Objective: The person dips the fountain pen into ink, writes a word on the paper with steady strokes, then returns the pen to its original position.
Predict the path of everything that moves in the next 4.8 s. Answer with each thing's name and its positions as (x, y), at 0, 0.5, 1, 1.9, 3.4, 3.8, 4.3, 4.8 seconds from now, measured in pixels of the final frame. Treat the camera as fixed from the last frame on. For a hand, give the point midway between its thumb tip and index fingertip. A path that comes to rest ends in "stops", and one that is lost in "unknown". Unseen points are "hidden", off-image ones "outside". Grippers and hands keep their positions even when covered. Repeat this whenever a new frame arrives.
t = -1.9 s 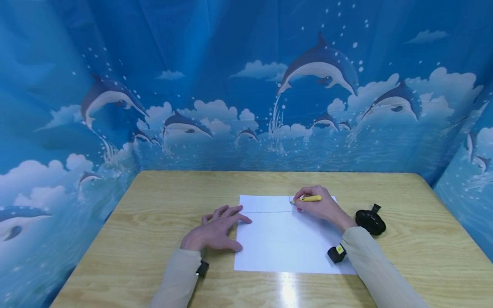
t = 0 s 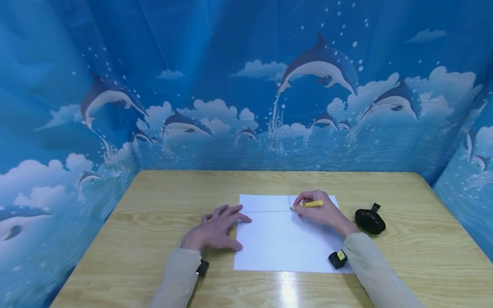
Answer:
yellow fountain pen: (307, 204) (308, 207) (308, 209) (306, 213) (301, 222) (298, 225) stops
right hand: (294, 208) (294, 211) (293, 214) (291, 218) (286, 233) (283, 235) stops

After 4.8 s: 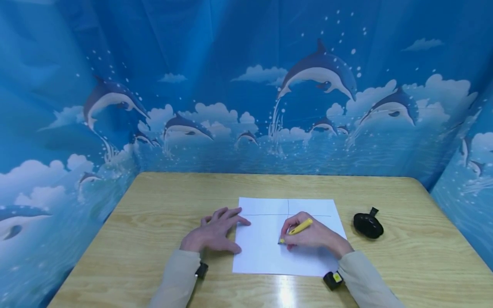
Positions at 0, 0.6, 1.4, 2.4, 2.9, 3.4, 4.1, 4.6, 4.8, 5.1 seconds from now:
yellow fountain pen: (296, 231) (292, 236) (287, 240) (282, 245) (276, 249) (283, 243) (309, 213) stops
right hand: (281, 241) (277, 248) (272, 253) (268, 258) (263, 262) (268, 253) (294, 213) stops

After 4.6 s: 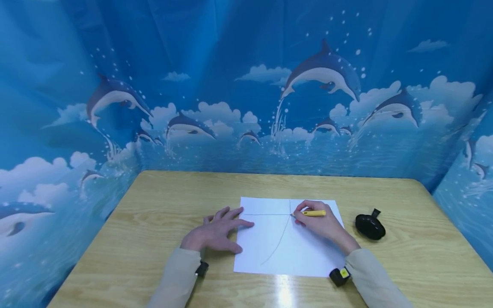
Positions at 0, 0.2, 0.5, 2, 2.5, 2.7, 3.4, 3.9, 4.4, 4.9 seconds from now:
yellow fountain pen: (309, 214) (309, 214) (310, 214) (313, 220) (314, 221) (314, 222) (316, 224) (318, 226) (320, 229) (323, 232)
right hand: (295, 214) (295, 214) (295, 215) (298, 222) (298, 223) (298, 224) (300, 228) (302, 230) (303, 232) (305, 236)

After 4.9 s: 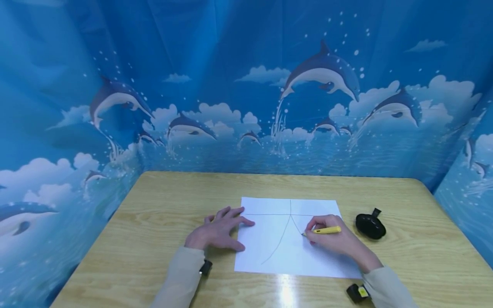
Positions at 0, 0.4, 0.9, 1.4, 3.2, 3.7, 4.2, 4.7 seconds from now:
yellow fountain pen: (323, 231) (324, 233) (326, 236) (328, 238) (336, 248) (337, 249) (340, 251) (342, 253)
right hand: (305, 235) (307, 237) (308, 239) (311, 243) (318, 254) (318, 255) (321, 258) (323, 262)

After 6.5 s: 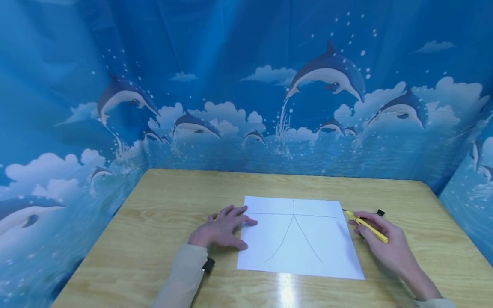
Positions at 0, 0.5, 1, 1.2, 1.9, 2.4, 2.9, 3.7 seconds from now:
yellow fountain pen: (365, 225) (380, 223) (388, 216) (393, 217) (391, 220) (386, 220) (387, 222) (388, 226)
right hand: (355, 219) (371, 219) (389, 225) (393, 228) (398, 230) stops

